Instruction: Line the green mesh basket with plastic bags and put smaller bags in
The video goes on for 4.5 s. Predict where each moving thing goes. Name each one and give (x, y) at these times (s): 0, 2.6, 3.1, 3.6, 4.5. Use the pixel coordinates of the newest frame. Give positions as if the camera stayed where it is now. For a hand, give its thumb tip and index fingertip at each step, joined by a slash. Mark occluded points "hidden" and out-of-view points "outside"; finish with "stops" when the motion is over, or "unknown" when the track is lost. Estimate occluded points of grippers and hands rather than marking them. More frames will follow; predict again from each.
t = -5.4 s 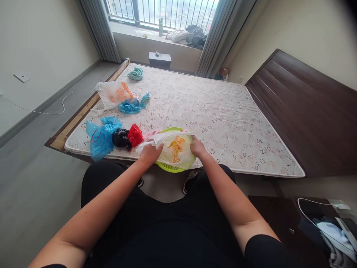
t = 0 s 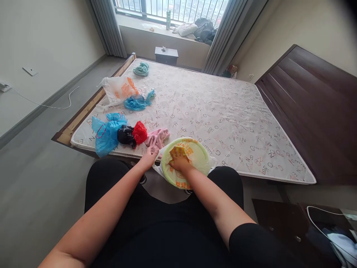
green mesh basket: (185, 163) (181, 159) (181, 158) (183, 155) (182, 147)
white plastic bag with orange print: (185, 162) (181, 158) (181, 158) (183, 156) (182, 147)
right hand: (168, 163)/(170, 151) (195, 143)/(195, 137) (196, 145)/(195, 140) (198, 144)/(197, 141) (193, 165)/(192, 165)

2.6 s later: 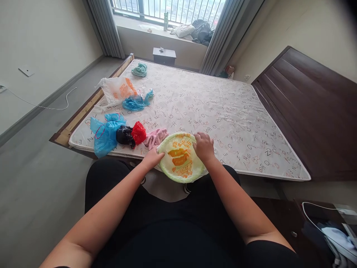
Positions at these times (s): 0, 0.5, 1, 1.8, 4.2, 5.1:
green mesh basket: (180, 158) (183, 159) (185, 156) (186, 149) (186, 152) (186, 153)
white plastic bag with orange print: (180, 157) (180, 158) (182, 155) (182, 146) (183, 151) (183, 153)
right hand: (194, 142)/(193, 137) (194, 144)/(193, 139) (197, 144)/(196, 140) (192, 164)/(191, 164) (175, 148)/(176, 147) (178, 143)/(181, 147)

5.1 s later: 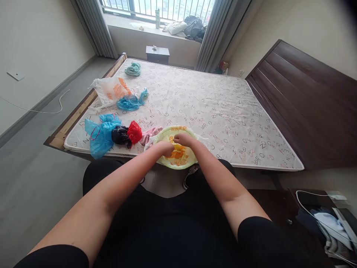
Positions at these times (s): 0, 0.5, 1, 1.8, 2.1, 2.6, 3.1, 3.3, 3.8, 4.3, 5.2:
green mesh basket: (177, 148) (174, 139) (174, 139) (174, 139) (174, 139) (174, 139) (174, 139) (174, 139) (174, 139) (172, 140) (172, 139)
white plastic bag with orange print: (178, 150) (178, 146) (174, 141) (172, 140) (172, 140) (172, 140) (172, 140) (172, 140) (172, 140) (172, 140) (173, 137)
red plastic bag: (134, 132) (134, 132) (134, 132) (134, 132) (135, 130) (129, 126) (167, 152) (164, 155) (156, 156) (156, 162) (152, 166)
right hand: (174, 140)/(176, 144) (199, 145)/(203, 148) (192, 146)/(193, 146) (198, 147)/(199, 147) (200, 146)/(201, 146) (201, 146)/(201, 145) unknown

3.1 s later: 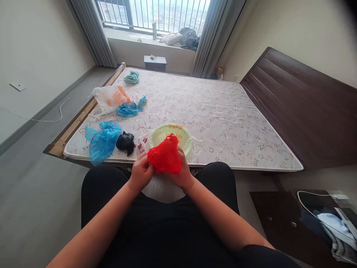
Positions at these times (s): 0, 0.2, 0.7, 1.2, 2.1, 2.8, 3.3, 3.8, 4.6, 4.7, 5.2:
green mesh basket: (171, 137) (171, 137) (171, 137) (171, 144) stops
white plastic bag with orange print: (172, 134) (172, 134) (172, 134) (171, 144) (171, 141) stops
red plastic bag: (165, 156) (162, 158) (155, 160) (155, 166) (151, 170) (167, 143) (168, 148) stops
left hand: (154, 158)/(156, 157) (155, 159)/(160, 152) (155, 157)/(153, 150) (154, 162)/(154, 150) (154, 163)/(159, 157) (156, 158)/(156, 160) (153, 157)/(153, 157) (145, 157)/(143, 155) (150, 148)/(149, 148) (151, 148)/(150, 149) (152, 152)/(152, 150)

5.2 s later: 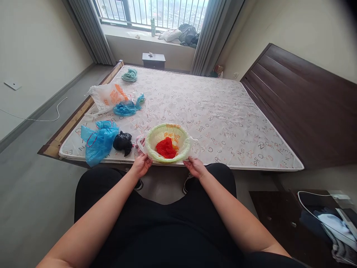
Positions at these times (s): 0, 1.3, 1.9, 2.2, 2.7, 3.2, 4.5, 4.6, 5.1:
green mesh basket: (168, 144) (168, 144) (173, 149) (173, 150) (173, 152) (172, 150) (167, 147) stops
white plastic bag with orange print: (169, 141) (170, 143) (174, 147) (175, 147) (175, 149) (173, 147) (167, 143) stops
red plastic bag: (166, 148) (166, 148) (170, 153) (170, 154) (171, 155) (171, 154) (166, 151) (167, 151) (163, 147)
left hand: (150, 153)/(149, 151) (156, 156)/(154, 152) (157, 156)/(155, 153) (156, 157)/(155, 153) (157, 158)/(156, 153) (157, 158)/(157, 154) (159, 156)/(159, 155) (159, 156)/(159, 155) (155, 156)/(154, 154)
right hand: (187, 157)/(188, 155) (199, 145)/(195, 147) (195, 141)/(198, 142) (195, 139)/(197, 141) (181, 132)/(183, 133) (174, 125)/(175, 126) (206, 141)/(207, 140) (196, 148)/(196, 151) (197, 149)/(200, 153)

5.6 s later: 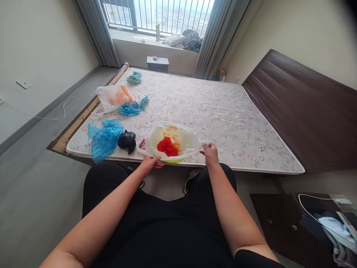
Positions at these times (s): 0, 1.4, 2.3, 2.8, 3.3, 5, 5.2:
white plastic bag with orange print: (173, 141) (174, 136) (161, 138) (164, 145) (167, 143) (171, 146) (168, 149)
red plastic bag: (167, 147) (169, 143) (167, 146) (167, 153) (169, 152) (169, 159) (168, 158)
right hand: (203, 142)/(204, 144) (208, 128)/(202, 125) (172, 142)/(177, 128) (165, 143)/(165, 141) (170, 139)/(169, 141) (161, 149)/(158, 147) (162, 149)/(161, 147)

